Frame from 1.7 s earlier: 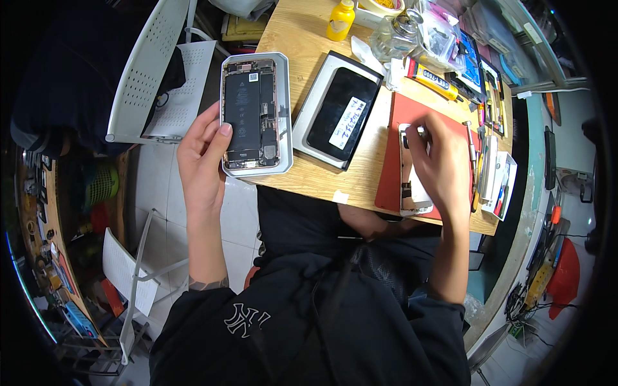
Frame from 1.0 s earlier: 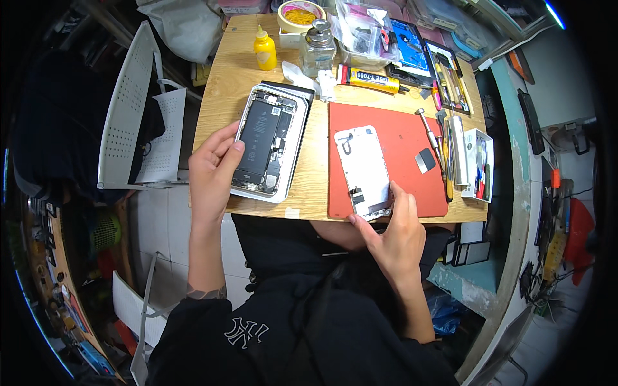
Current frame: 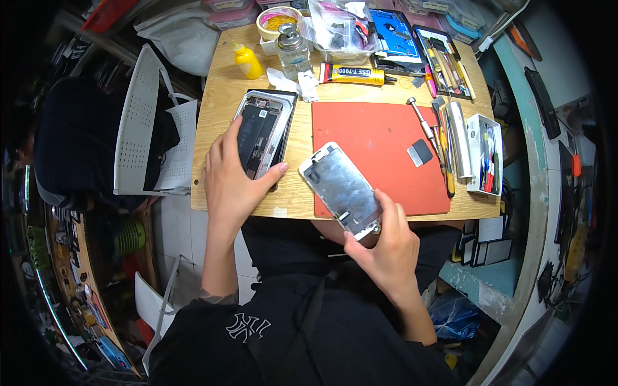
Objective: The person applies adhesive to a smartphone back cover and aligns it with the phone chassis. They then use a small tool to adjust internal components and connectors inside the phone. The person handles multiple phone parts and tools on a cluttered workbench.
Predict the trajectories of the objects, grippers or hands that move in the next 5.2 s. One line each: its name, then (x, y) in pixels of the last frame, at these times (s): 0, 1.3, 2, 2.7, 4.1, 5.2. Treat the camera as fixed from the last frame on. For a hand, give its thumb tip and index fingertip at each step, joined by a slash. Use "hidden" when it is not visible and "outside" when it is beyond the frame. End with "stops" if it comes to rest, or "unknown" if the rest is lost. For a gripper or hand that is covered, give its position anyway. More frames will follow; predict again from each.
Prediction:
open phone chassis in a metal tray: (260, 135) (237, 152) (222, 157) (222, 157) (242, 142) (269, 124)
white phone screen assembly with metal backplate: (343, 190) (368, 174) stops
black box with foam and a spare screen: (277, 133) (249, 152) (273, 146) stops
yellow T-7000 glue tube: (355, 74) (355, 74) (353, 73) (461, 66) (451, 72) (451, 72)
white cleaning wipe: (281, 80) (281, 80) (285, 93) (328, 5) (327, 24) (327, 24)
small crumpled stained tissue: (308, 86) (391, 72) (392, 107) (471, 107) (423, 124) (423, 124)
brass precision screwdriver: hidden (431, 70) hidden hidden (480, 105) (447, 84)
left hand: (280, 167)/(235, 117) (256, 183)/(217, 142) (285, 122)/(283, 113) (337, 23)/(329, 13) (258, 172)/(225, 128) (264, 93)/(268, 84)
right hand: (350, 234)/(379, 190) (411, 56)/(420, 58) (382, 85)/(386, 72) (470, 83)/(480, 77) (460, 96)/(458, 90) (401, 86)/(404, 84)

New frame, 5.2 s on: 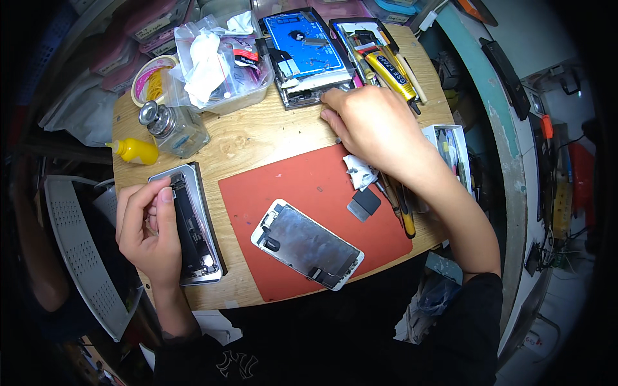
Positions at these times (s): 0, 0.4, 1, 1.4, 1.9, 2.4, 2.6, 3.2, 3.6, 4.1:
brass precision screwdriver: (387, 111) (365, 107) (356, 65) (361, 66) (293, 203) (299, 209) (295, 212) (296, 208) (324, 186) (318, 189)
left hand: (163, 191)/(162, 180) (168, 191)/(169, 181) (175, 193)/(176, 183) (181, 197)/(180, 186) (249, 239)/(244, 222) (238, 235)/(236, 223) (241, 240)/(237, 228) (242, 235)/(237, 222) (255, 230)/(245, 219) (259, 224)/(252, 215)
right hand: (326, 114)/(330, 107) (349, 115)/(346, 113) (359, 39)/(354, 58) (367, 25)/(352, 30) (329, 160)/(309, 154) (352, 173)/(326, 168) (347, 177)/(319, 174) (347, 174)/(323, 172) (362, 159)/(347, 153) (358, 163)/(341, 152)

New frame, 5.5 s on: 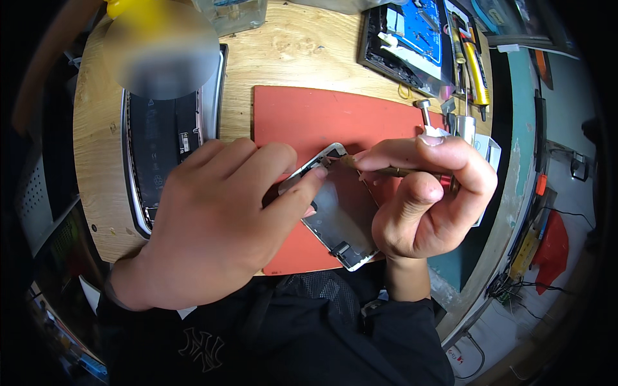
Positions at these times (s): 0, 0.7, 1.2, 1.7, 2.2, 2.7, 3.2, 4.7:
brass precision screwdriver: (391, 171) (382, 172) (366, 164) (371, 163) (370, 165) (372, 164) (375, 162) (392, 177)
left hand: (285, 210)/(311, 180) (291, 198)/(313, 175) (295, 195)/(298, 185) (300, 190)/(309, 173) (300, 190)/(297, 176) (299, 189)/(305, 175) (298, 191)/(306, 176) (309, 195)/(313, 175)
right hand: (390, 193)/(399, 137) (385, 178)/(405, 126) (355, 163)/(358, 139) (346, 159)/(371, 129) (343, 171)/(363, 145) (348, 165)/(373, 146) (373, 165)/(387, 149) (393, 180)/(417, 163)

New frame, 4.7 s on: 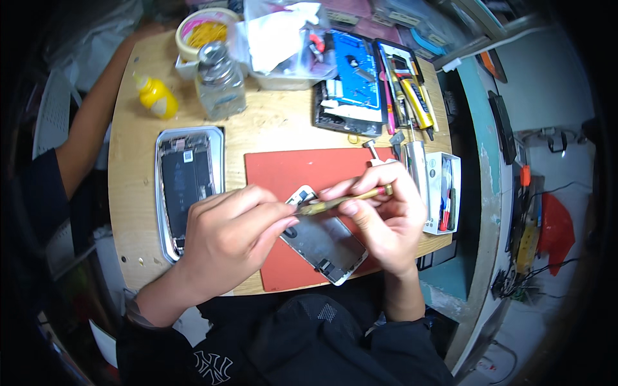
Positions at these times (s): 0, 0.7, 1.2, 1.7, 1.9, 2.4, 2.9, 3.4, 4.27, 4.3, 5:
brass precision screwdriver: (341, 201) (386, 187) (391, 188) (409, 185) (420, 185) (420, 167) (419, 177) (416, 174) (403, 170) (401, 168) (392, 165)
blue magnetic screw mat on a black-edged panel: (353, 75) (353, 76) (357, 76) (349, 86) (350, 96) (344, 143) (338, 147) (349, 146) stops
black flex ribbon cable: hidden hidden (342, 79) (332, 89) (332, 101) (317, 162) (312, 169) (326, 168) (313, 161) stops
left hand: (289, 224)/(288, 209) (345, 97)/(343, 87) (350, 134)/(339, 119) (318, 148)/(332, 135) (319, 157)/(337, 143) (315, 226)/(335, 212) (311, 236)/(336, 214) (332, 241)/(348, 211) (305, 200)/(324, 181) (306, 200)/(324, 181) (309, 204)/(330, 186)
right hand: (343, 203)/(355, 187) (373, 189)/(390, 177) (379, 189)/(394, 176) (400, 186)/(414, 176) (418, 190)/(434, 183) (416, 178)/(428, 171) (411, 185)/(431, 172) (412, 187)/(431, 172) (414, 187)/(431, 173) (412, 186)/(427, 172) (398, 177)/(402, 168)

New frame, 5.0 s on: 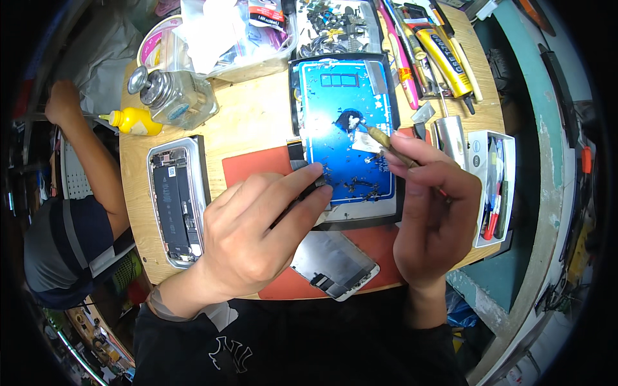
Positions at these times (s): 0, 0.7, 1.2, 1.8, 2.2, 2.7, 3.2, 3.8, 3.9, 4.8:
brass precision screwdriver: (402, 157) (420, 162) (415, 168) (401, 190) (399, 190) (369, 194) (373, 197) (375, 202) (376, 203) (426, 181)
black flex ribbon cable: (298, 162) (276, 159) (329, 196) (365, 223) (371, 210) (348, 213) stops
left hand: (302, 209)/(319, 189) (281, 204)/(303, 183) (312, 250)/(331, 227) (341, 270)/(362, 252) (351, 268)/(362, 248) (280, 179)/(288, 166) (290, 183)/(295, 167) (290, 188)/(298, 180) (291, 190)/(297, 181) (308, 213)/(299, 195)
right hand: (412, 175)/(416, 162) (437, 175)/(438, 157) (431, 178)/(435, 158) (429, 202)/(436, 179) (424, 200)/(434, 181) (386, 199)/(384, 189) (391, 202)/(395, 185) (398, 207)/(407, 190) (395, 207)/(405, 191) (456, 186)/(462, 161)

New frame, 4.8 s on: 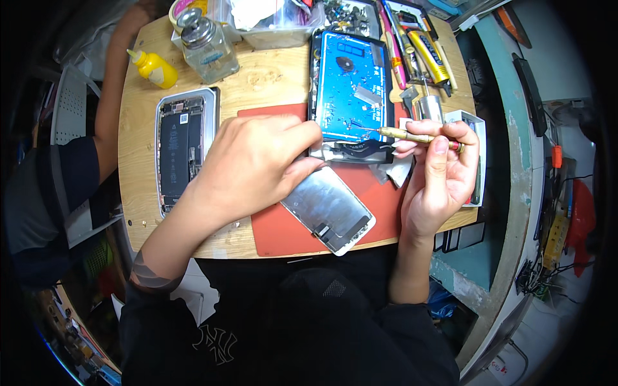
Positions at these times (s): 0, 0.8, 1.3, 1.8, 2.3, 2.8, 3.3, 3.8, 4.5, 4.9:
brass precision screwdriver: (415, 137) (384, 139) (318, 141) (319, 141) (315, 141) (296, 148) (299, 143) (302, 139) (292, 140) (302, 135)
blue magnetic screw mat on a black-edged panel: (351, 92) (357, 49) stops
black flex ribbon cable: (360, 151) (362, 71) stops
left hand: (313, 165)/(307, 147) (276, 106)/(286, 92) (266, 143)/(292, 142) (265, 143)/(289, 141) (269, 144)/(290, 143) (260, 145)/(287, 141) (254, 145)/(290, 138) (260, 139)/(279, 142) (278, 132)/(293, 121) (275, 133)/(290, 122)
right hand: (440, 139)/(443, 123) (410, 134)/(422, 85) (318, 131)/(336, 78) (319, 128)/(332, 77) (314, 132)/(328, 80) (291, 138)/(286, 89) (300, 132)/(282, 90) (311, 132)/(272, 96) (311, 126)/(279, 79) (333, 112)/(325, 52)

